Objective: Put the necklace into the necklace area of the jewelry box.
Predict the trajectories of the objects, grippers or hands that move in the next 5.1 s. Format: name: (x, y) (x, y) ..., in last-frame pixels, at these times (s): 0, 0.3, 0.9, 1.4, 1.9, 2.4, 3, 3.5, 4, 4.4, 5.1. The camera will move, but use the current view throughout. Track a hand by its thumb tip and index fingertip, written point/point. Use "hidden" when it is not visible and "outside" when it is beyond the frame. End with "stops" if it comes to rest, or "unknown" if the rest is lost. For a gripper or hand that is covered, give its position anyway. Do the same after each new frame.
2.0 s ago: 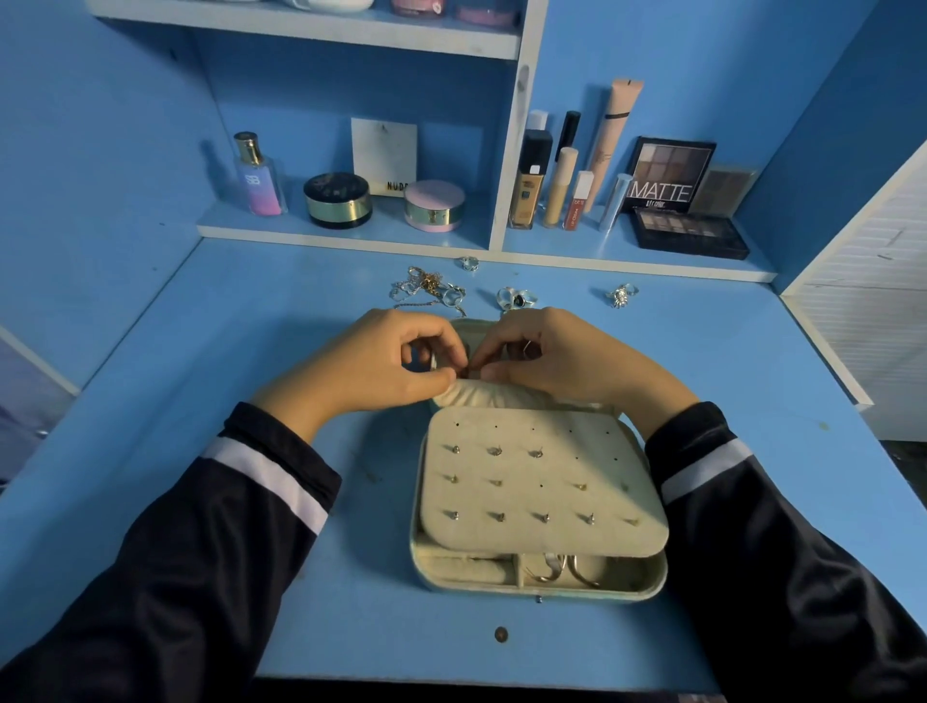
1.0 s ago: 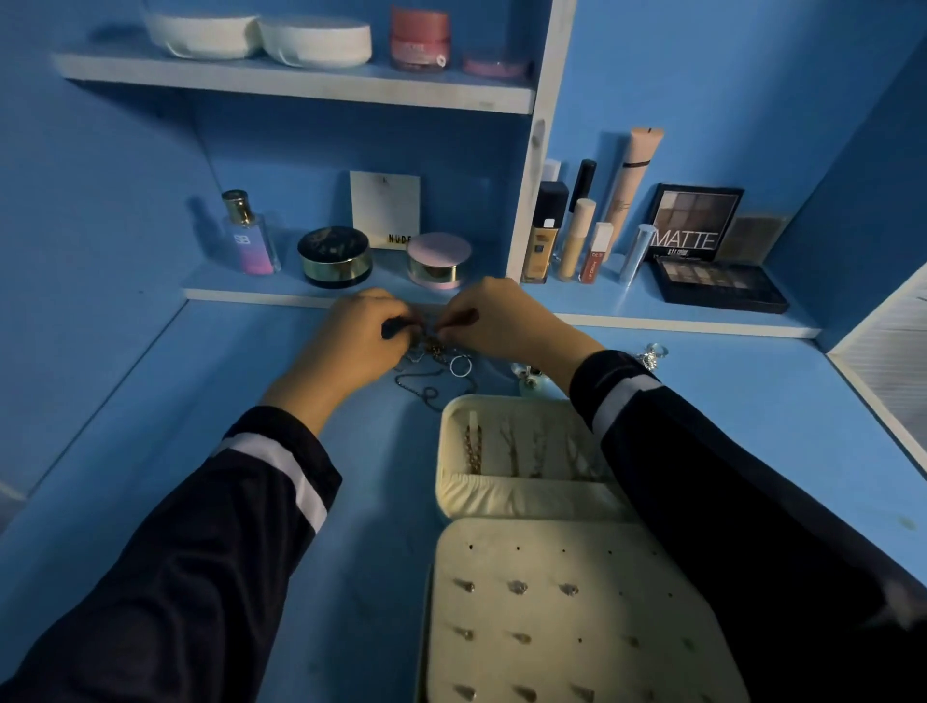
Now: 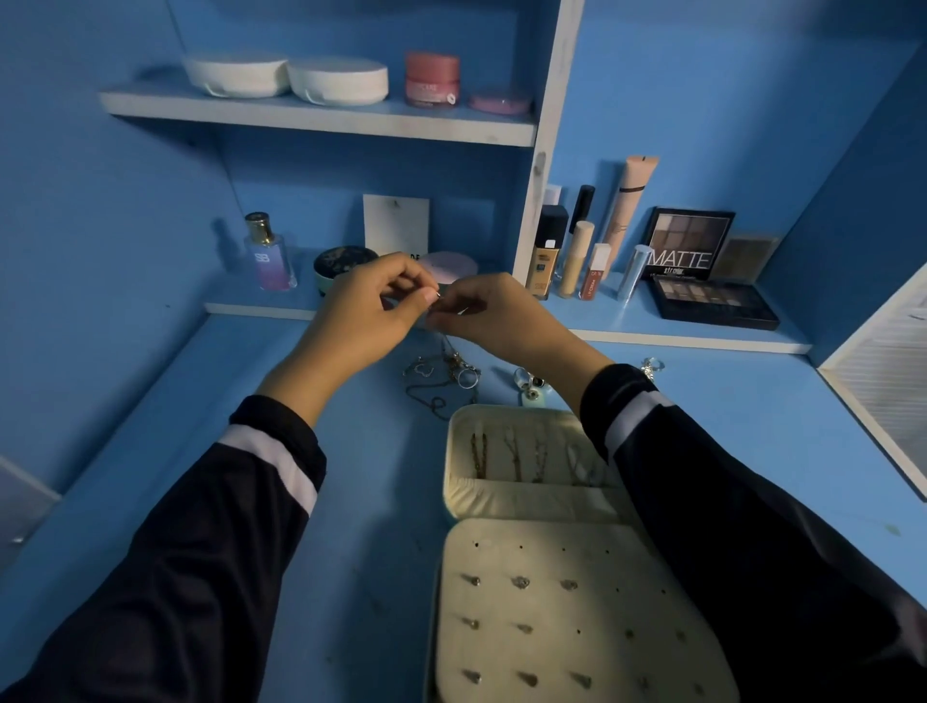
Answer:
necklace with gold pendant: (446, 342) (449, 332) (498, 351) (549, 404) (627, 512) (602, 485) (592, 483) (592, 487) (598, 506) (583, 497) (588, 494)
left hand: (429, 291)/(433, 290) (425, 280)/(431, 278) (427, 270)/(435, 271) (452, 284)/(460, 290) (520, 405)/(526, 417) (514, 415)/(517, 420) (514, 414)/(521, 417) (518, 428)/(526, 427) (525, 447)/(534, 444) (516, 462)/(533, 458) (515, 456)/(550, 430)
right hand: (430, 319)/(436, 321) (444, 304)/(443, 307) (478, 311)/(476, 314) (521, 336)/(519, 343) (599, 435)/(586, 431) (577, 427)/(572, 428) (570, 421)/(562, 423) (575, 427)/(568, 430) (577, 460)/(561, 453) (592, 495)/(573, 482) (590, 465)/(583, 465)

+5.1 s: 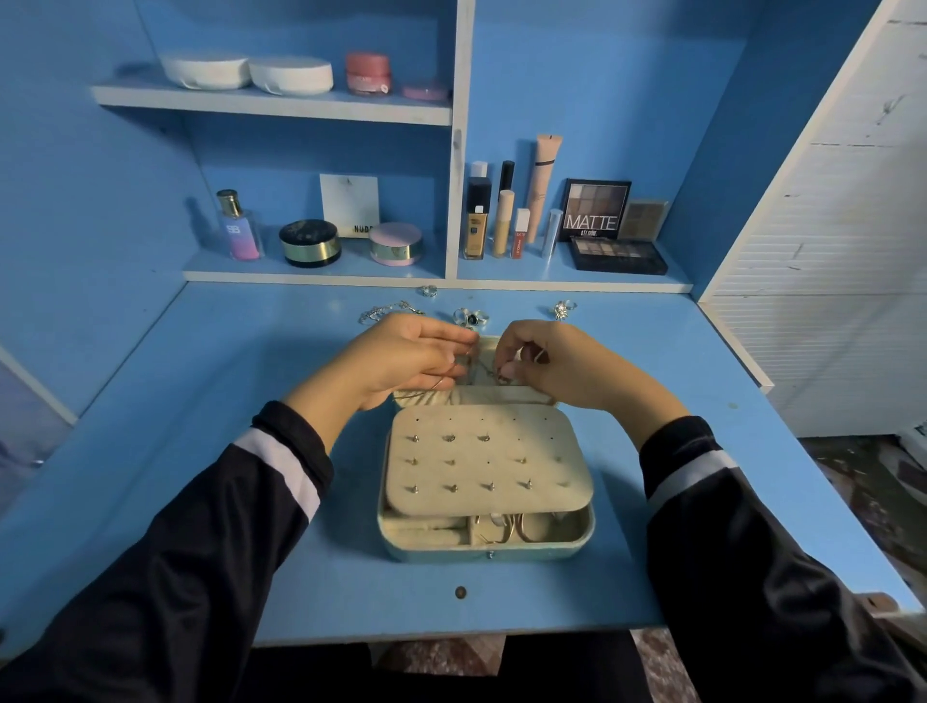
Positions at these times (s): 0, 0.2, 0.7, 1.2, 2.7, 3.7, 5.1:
left hand: (449, 365)/(474, 342) (458, 360)/(479, 334) (461, 344)/(477, 320) (456, 336)/(474, 315) (461, 375)/(471, 350) (477, 360)/(478, 354) (460, 370)/(471, 372)
right hand: (506, 368)/(501, 367) (499, 351)/(497, 348) (486, 340)/(484, 338) (486, 342)/(482, 340) (492, 352)/(484, 351) (487, 346)/(480, 340) (497, 373)/(489, 370)

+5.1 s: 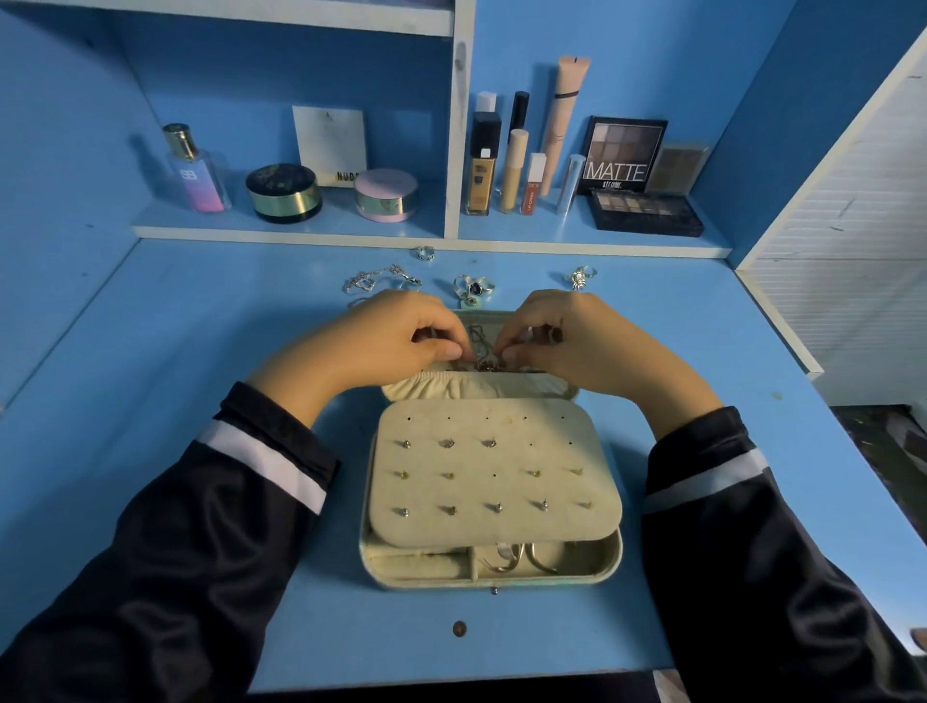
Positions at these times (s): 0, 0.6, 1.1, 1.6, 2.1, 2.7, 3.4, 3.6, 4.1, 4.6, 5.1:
left hand: (461, 352)/(474, 357) (479, 364)/(485, 359) (480, 367)/(489, 364) (468, 344)/(473, 337) (464, 334)/(469, 320) (465, 337)/(469, 328) (460, 337)/(465, 331) (463, 339)/(468, 333) (468, 348)/(471, 341) (467, 354)/(473, 346) (470, 366)/(477, 353)
right hand: (504, 356)/(495, 353) (505, 359)/(498, 352) (496, 363)/(493, 363) (497, 341)/(490, 333) (496, 344)/(484, 338) (498, 342)/(486, 341) (502, 339)/(492, 337) (497, 343)/(489, 341) (493, 355)/(491, 352) stops

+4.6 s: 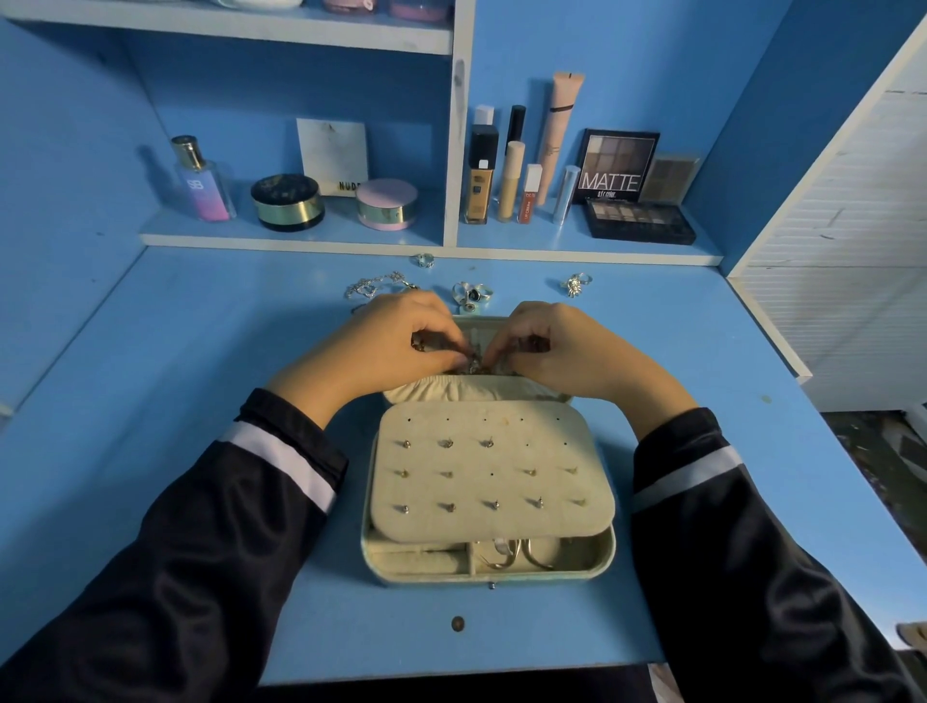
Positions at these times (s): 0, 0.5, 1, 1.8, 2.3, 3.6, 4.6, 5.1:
silver necklace with heart pendant: (365, 288) (365, 288) (365, 288) (365, 288) (365, 288) (379, 296) (383, 286) (386, 276)
left hand: (465, 358)/(471, 351) (468, 370)/(476, 357) (471, 369)/(478, 364) (477, 374)/(479, 370) (475, 381)/(478, 373) (373, 275)/(377, 268) (392, 267)/(394, 255) (400, 241)/(407, 234)
right hand: (510, 361)/(485, 365) (488, 369)/(484, 361) (492, 372)/(489, 367) (489, 371)/(483, 366) (490, 368)/(480, 367) (417, 260)/(409, 257) (405, 234)/(400, 236) (431, 201)/(430, 202)

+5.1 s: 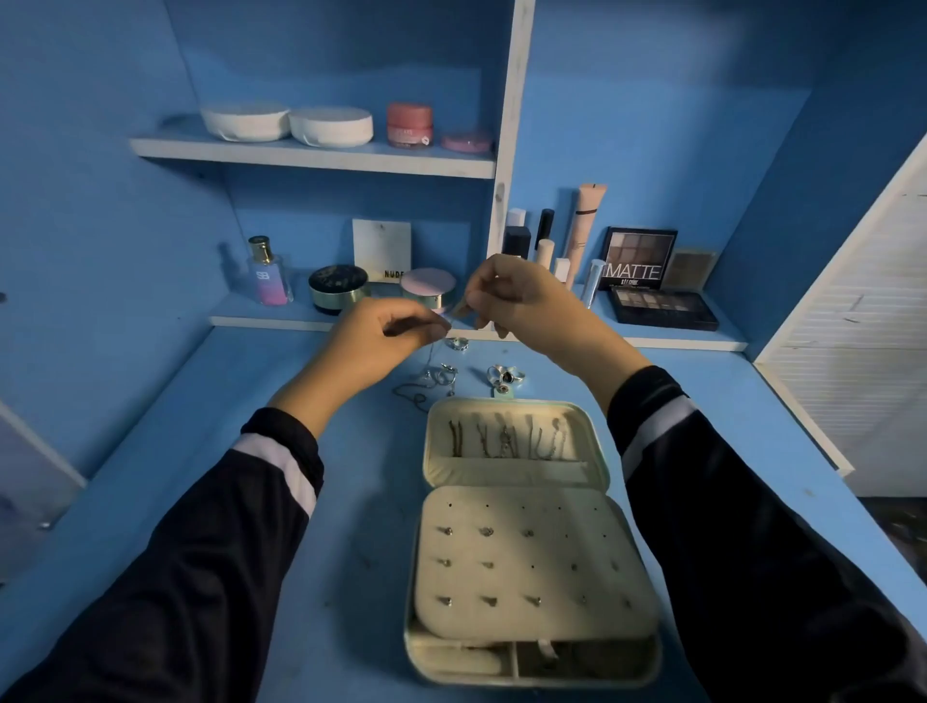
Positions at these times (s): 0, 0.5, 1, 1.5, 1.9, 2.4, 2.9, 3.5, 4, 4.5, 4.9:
silver necklace with heart pendant: (432, 365) (457, 383) (488, 461) (486, 522) (481, 511) (480, 503) (477, 495) stops
left hand: (443, 330)/(450, 324) (454, 292)/(463, 292) (489, 318)/(497, 318) (477, 373)/(485, 377) (466, 390)/(472, 397) (485, 383)/(492, 390) (468, 376)/(475, 382) (459, 401)/(465, 396) (494, 400)/(490, 382) (500, 405)/(501, 388) (476, 394)/(477, 391)
right hand: (473, 298)/(473, 299) (516, 283)/(513, 289) (541, 332)/(530, 341) (560, 445)/(543, 434) (564, 453)/(561, 452) (529, 440)/(522, 429) (516, 433)/(511, 426) (524, 401)/(521, 402) (503, 387)/(498, 385) (504, 387)/(493, 380) (506, 405)/(501, 398)

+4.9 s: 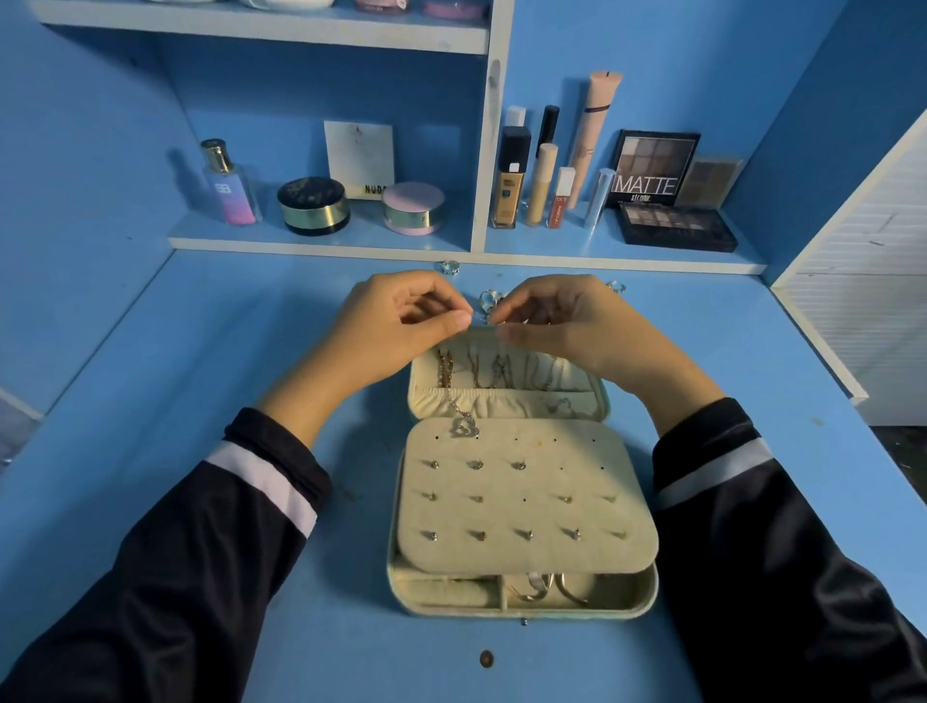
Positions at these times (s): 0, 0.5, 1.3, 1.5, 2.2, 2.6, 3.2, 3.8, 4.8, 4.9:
silver necklace with heart pendant: (465, 420) (466, 421) (466, 421) (466, 421) (466, 420) (466, 419) (465, 420) (485, 383) (496, 372) (496, 372)
silver ring: (433, 304) (433, 304) (433, 304) (433, 304) (433, 304) (433, 304) (433, 304) (433, 304) (529, 288) (532, 285)
left hand: (466, 320)/(468, 316) (454, 334)/(461, 331) (451, 330)/(466, 330) (449, 330)/(465, 332) (460, 340)/(458, 340) (458, 358)/(462, 357) (439, 381)/(470, 371) (460, 383)/(471, 371) (519, 333)/(523, 322) (516, 335)/(520, 326)
right hand: (499, 332)/(494, 324) (496, 338)/(489, 337) (494, 339)/(481, 343) (495, 340)/(481, 343) (500, 342)/(488, 345) (495, 364)/(485, 360) (476, 410)/(463, 394) (495, 378)/(486, 378) (538, 272)/(530, 272) (541, 270)/(533, 269)

